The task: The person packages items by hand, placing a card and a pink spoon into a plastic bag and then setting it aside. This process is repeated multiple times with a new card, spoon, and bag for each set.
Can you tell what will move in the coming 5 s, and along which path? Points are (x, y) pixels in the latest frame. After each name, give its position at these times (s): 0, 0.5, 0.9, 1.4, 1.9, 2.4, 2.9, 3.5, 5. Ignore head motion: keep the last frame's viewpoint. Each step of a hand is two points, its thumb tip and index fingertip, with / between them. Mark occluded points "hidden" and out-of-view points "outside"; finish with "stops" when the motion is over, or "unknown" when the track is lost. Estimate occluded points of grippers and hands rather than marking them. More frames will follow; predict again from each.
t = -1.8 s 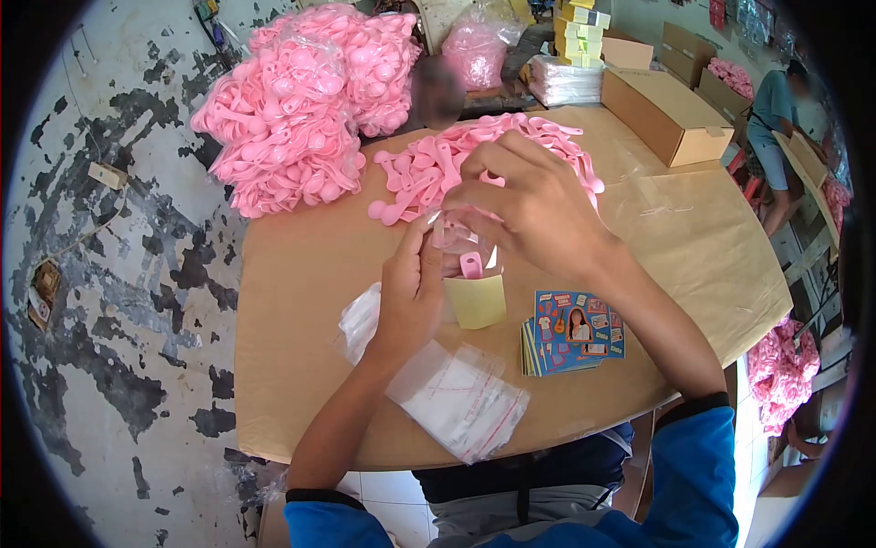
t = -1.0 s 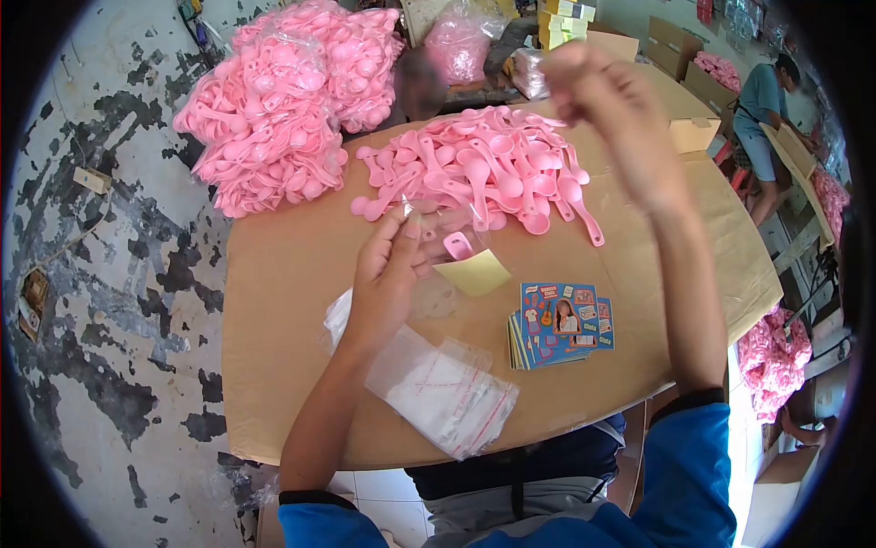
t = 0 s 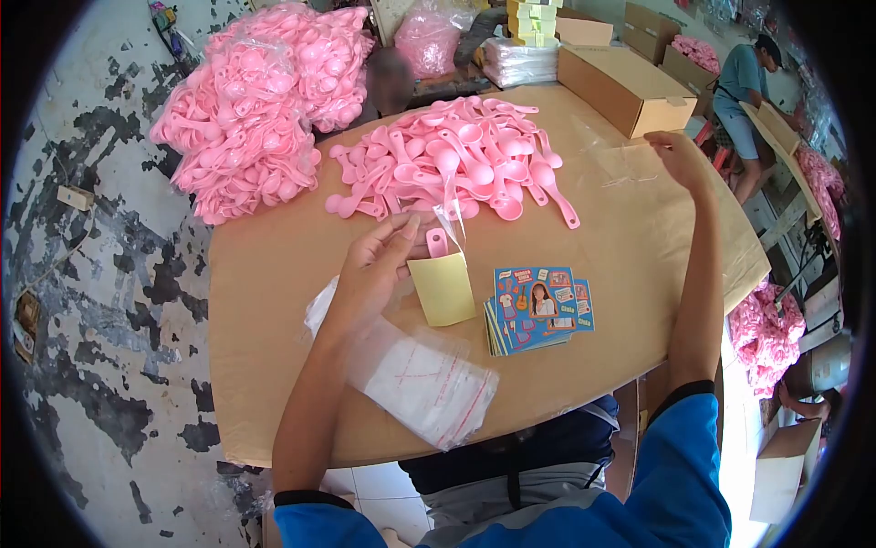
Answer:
clear bag containing a yellow-backed card and pink spoon: (441, 274) (434, 264) (444, 268) (442, 267) (436, 260) (445, 266) (445, 270) (440, 292) (723, 364)
left hand: (412, 222)/(431, 215) (399, 215)/(422, 207) (407, 220)/(431, 211) (406, 218)/(428, 206) (458, 265)/(438, 212) (418, 223)/(440, 226) (425, 232)/(439, 222) (408, 257)/(431, 252) (399, 275)/(392, 244)
right hand: (656, 144)/(648, 137) (704, 286)/(725, 264) (652, 157)/(652, 145) (483, 248)/(477, 224) (454, 218)/(452, 218) (452, 235)/(440, 217) (460, 227)/(444, 214) (488, 259)/(476, 258) (745, 344)/(750, 328)

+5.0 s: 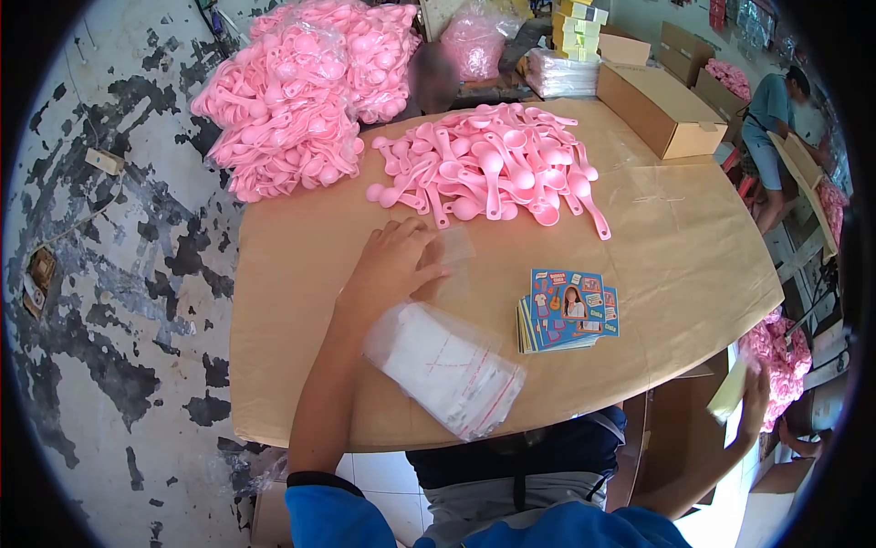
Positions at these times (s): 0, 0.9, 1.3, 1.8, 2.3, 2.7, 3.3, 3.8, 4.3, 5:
clear plastic bag: (441, 256) (474, 254) (481, 247) (496, 268) (493, 257) (455, 210) (416, 218) (394, 220) (412, 224) (429, 232)
blue illustrated card: (567, 301) (567, 301) (567, 301) (567, 301) (567, 301) (567, 301) (565, 293) (533, 223) (516, 256) (465, 240)
left hand: (439, 266)/(434, 236) (454, 252)/(443, 243) (460, 222)/(471, 211) (480, 241)/(491, 227) (492, 283)/(497, 247) (450, 232)/(489, 193) (465, 215)/(473, 210) (449, 203)/(467, 206) (486, 234)/(488, 227) (512, 256)/(488, 195)
right hand: (753, 368)/(759, 354) (487, 247)/(471, 189) (496, 206)/(495, 208) (521, 229)/(511, 221) (535, 215)/(527, 200) (540, 204)/(534, 203) (569, 295)/(576, 274) (542, 218)/(533, 217) (521, 264)/(502, 233) (502, 254)/(485, 231)

